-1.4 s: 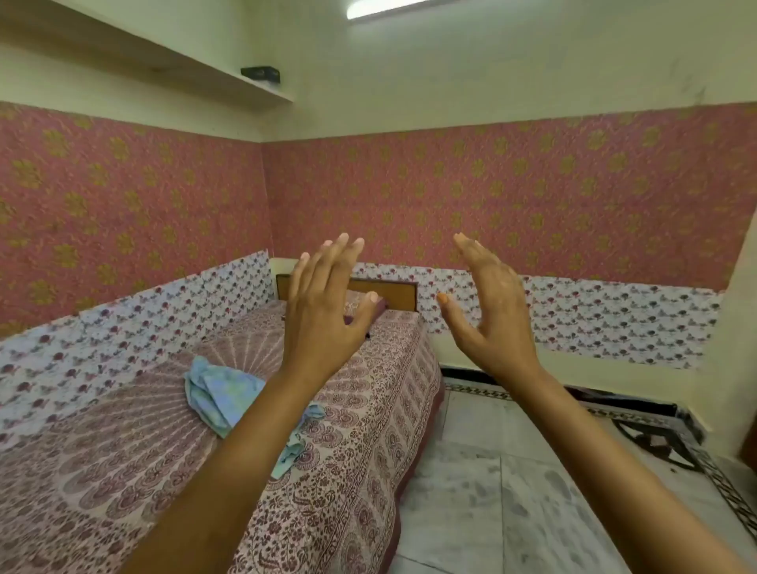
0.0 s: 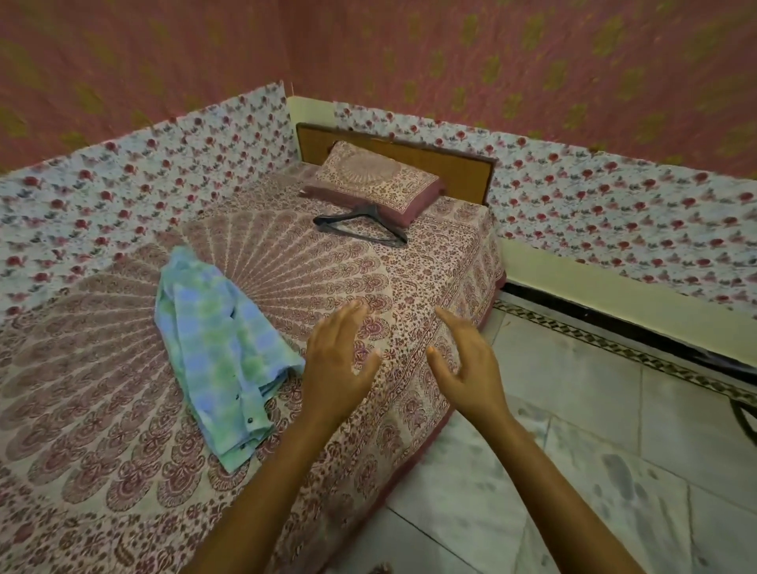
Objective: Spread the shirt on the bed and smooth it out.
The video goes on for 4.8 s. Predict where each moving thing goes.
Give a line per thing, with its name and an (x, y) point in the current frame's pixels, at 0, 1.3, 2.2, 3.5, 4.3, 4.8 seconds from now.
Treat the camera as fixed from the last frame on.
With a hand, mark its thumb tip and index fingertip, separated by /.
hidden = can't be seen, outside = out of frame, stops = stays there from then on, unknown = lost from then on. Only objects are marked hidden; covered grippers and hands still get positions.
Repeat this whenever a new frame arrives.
blue and green plaid shirt: (219, 349) (219, 349) (219, 349) (212, 309) (236, 220) (262, 142)
left hand: (377, 345)/(364, 302) (213, 248)/(200, 246) (162, 268)/(159, 271) (146, 255)/(147, 256) (84, 136)/(87, 130) outside
right hand: (427, 343)/(433, 304) (247, 237)/(242, 228) (193, 263)/(193, 261) (185, 225)/(191, 228) (197, 87)/(203, 101) outside/(198, 2)

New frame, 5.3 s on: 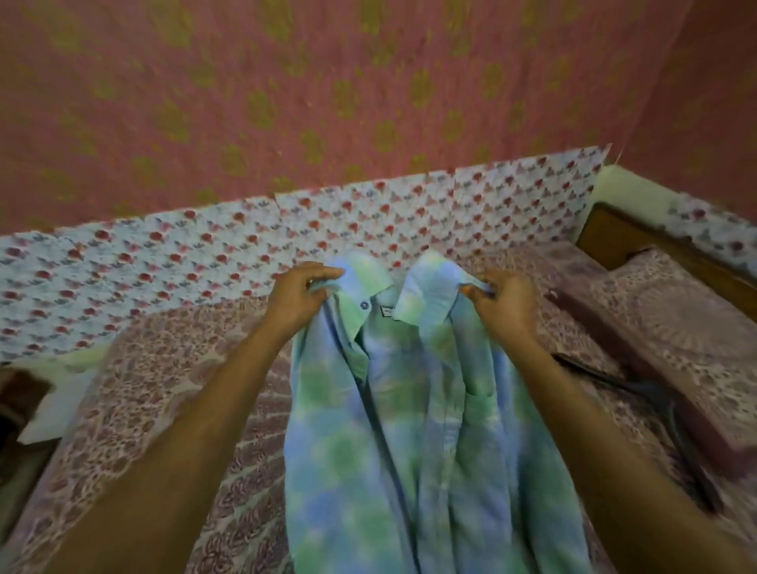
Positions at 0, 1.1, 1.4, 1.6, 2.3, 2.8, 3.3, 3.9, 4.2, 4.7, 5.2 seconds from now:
blue and green plaid shirt: (420, 497) (404, 412) (407, 415) (406, 424) (400, 426) (353, 433) (364, 428) (331, 432) (334, 437) (334, 438) (385, 434)
left hand: (327, 291)/(339, 274) (367, 381)/(364, 371) (308, 439)/(305, 429) (305, 495)/(284, 490) (269, 518)/(249, 506) (203, 516)/(213, 497) (189, 548)/(190, 555) (123, 550)/(121, 556) outside outside (285, 540)/(288, 537)
right hand: (463, 285)/(491, 303) (402, 385)/(404, 375) (383, 446)/(383, 448) (373, 472)/(380, 471) (361, 484)/(371, 458) (279, 458)/(267, 473) (299, 487)/(310, 484) (252, 496)/(258, 488) (242, 516)/(245, 515) (238, 518)/(241, 521) (359, 486)/(353, 483)

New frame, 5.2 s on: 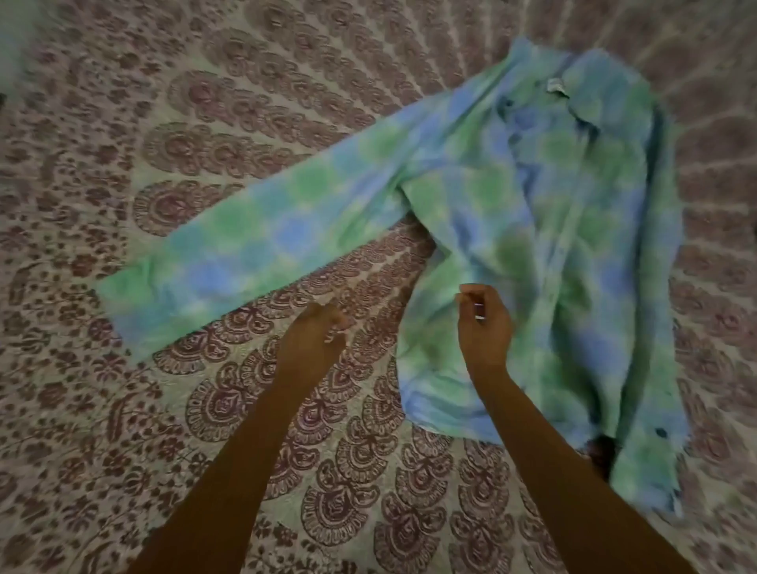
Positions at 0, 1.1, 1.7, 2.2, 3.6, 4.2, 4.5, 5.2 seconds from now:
blue and green plaid shirt: (538, 243) (544, 259) (548, 262) (544, 258) (554, 270) (554, 259) (541, 257) (522, 229)
left hand: (350, 332)/(351, 326) (345, 380)/(340, 363) (320, 398)/(313, 404) (318, 398)/(327, 374) (342, 406)/(320, 401) (314, 407)/(321, 396) (328, 368)/(320, 375) (284, 169)/(275, 166)
right hand: (465, 298)/(458, 292) (452, 333)/(448, 340) (513, 335)/(513, 342) (500, 319)/(506, 311) (472, 427)/(488, 443) (496, 408)/(514, 383) (519, 352)/(521, 353) (362, 134)/(347, 113)

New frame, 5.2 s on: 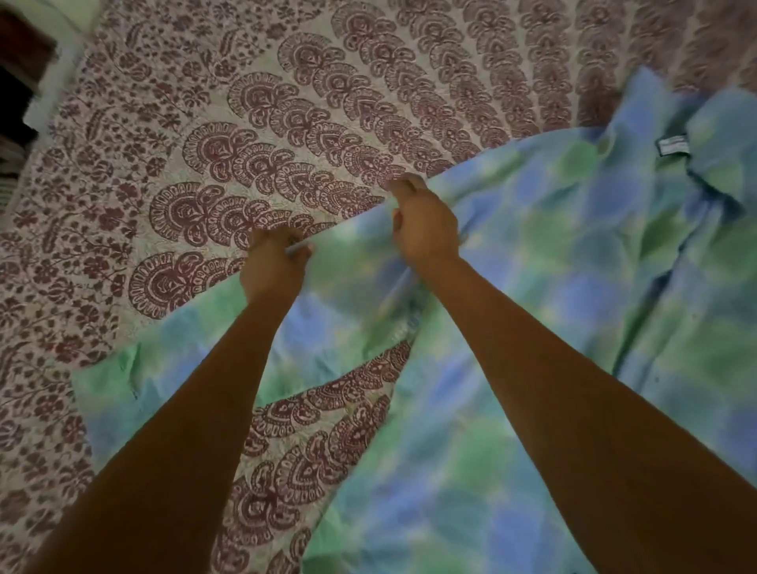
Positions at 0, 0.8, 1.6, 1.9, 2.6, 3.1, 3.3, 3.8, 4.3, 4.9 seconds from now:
blue and green plaid shirt: (627, 367) (603, 390) (583, 419) (609, 417) (590, 401) (611, 394) (612, 393) (600, 385) (592, 380) (604, 370)
left hand: (307, 244)/(299, 237) (195, 314)/(179, 299) (76, 397)/(31, 362) (208, 366)/(190, 339) (481, 308)/(473, 268) (479, 308)/(474, 266) (477, 295)/(476, 264) (542, 150)/(545, 134) (541, 153)/(527, 145) (521, 97)/(518, 102)
right hand: (405, 209)/(389, 180) (337, 295)/(349, 264) (291, 380)/(287, 329) (341, 373)/(344, 331) (580, 335)/(579, 347) (645, 303)/(674, 295) (639, 284)/(651, 278) (622, 193)/(620, 169) (629, 158)/(635, 150) (654, 149)/(684, 138)

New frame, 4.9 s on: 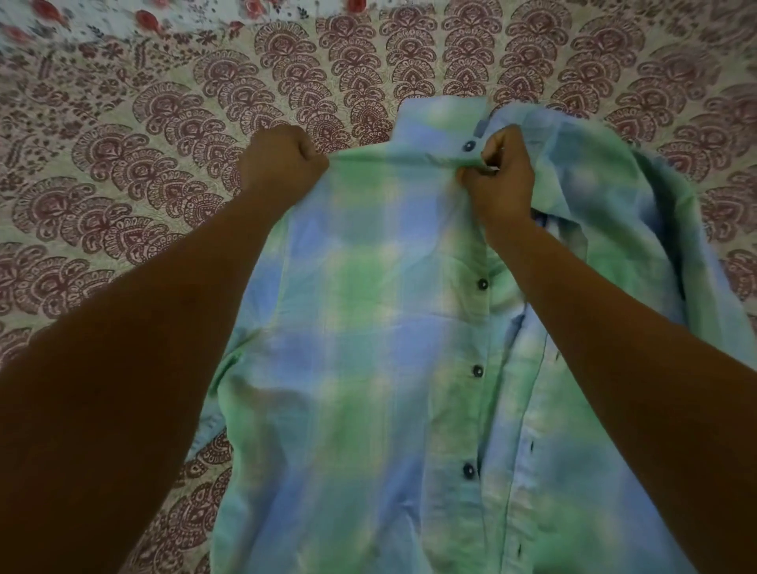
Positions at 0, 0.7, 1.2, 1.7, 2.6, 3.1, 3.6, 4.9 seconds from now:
blue and green plaid shirt: (479, 444) (485, 461) (499, 473) (518, 485) (523, 512) (547, 526) outside (724, 559)
left hand: (313, 152)/(316, 157) (394, 420)/(412, 381) outside outside outside outside outside outside
right hand: (470, 177)/(486, 162) (509, 470)/(511, 419) outside outside outside outside outside outside

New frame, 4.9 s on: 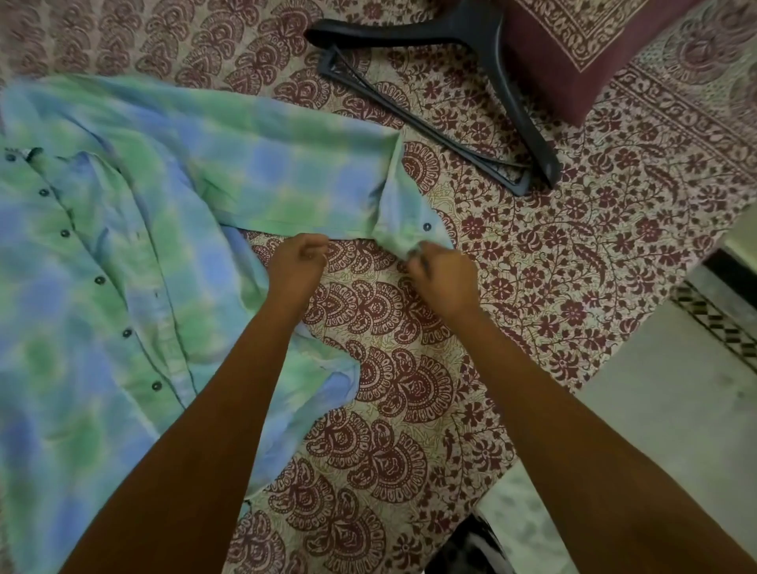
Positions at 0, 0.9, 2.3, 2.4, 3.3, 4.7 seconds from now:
blue and green plaid shirt: (124, 272) (117, 271) (143, 319) (157, 322) (136, 311) (92, 326)
left hand: (318, 259)/(329, 241) (294, 253)/(301, 235) (10, 141)/(14, 136) (13, 133)/(7, 121) (57, 163)/(55, 156) (122, 391)/(129, 389)
right hand: (407, 246)/(414, 264) (526, 233)/(560, 232) (121, 87)/(118, 61) (126, 98)/(130, 73) (157, 140)/(160, 116) (311, 417)/(314, 362)

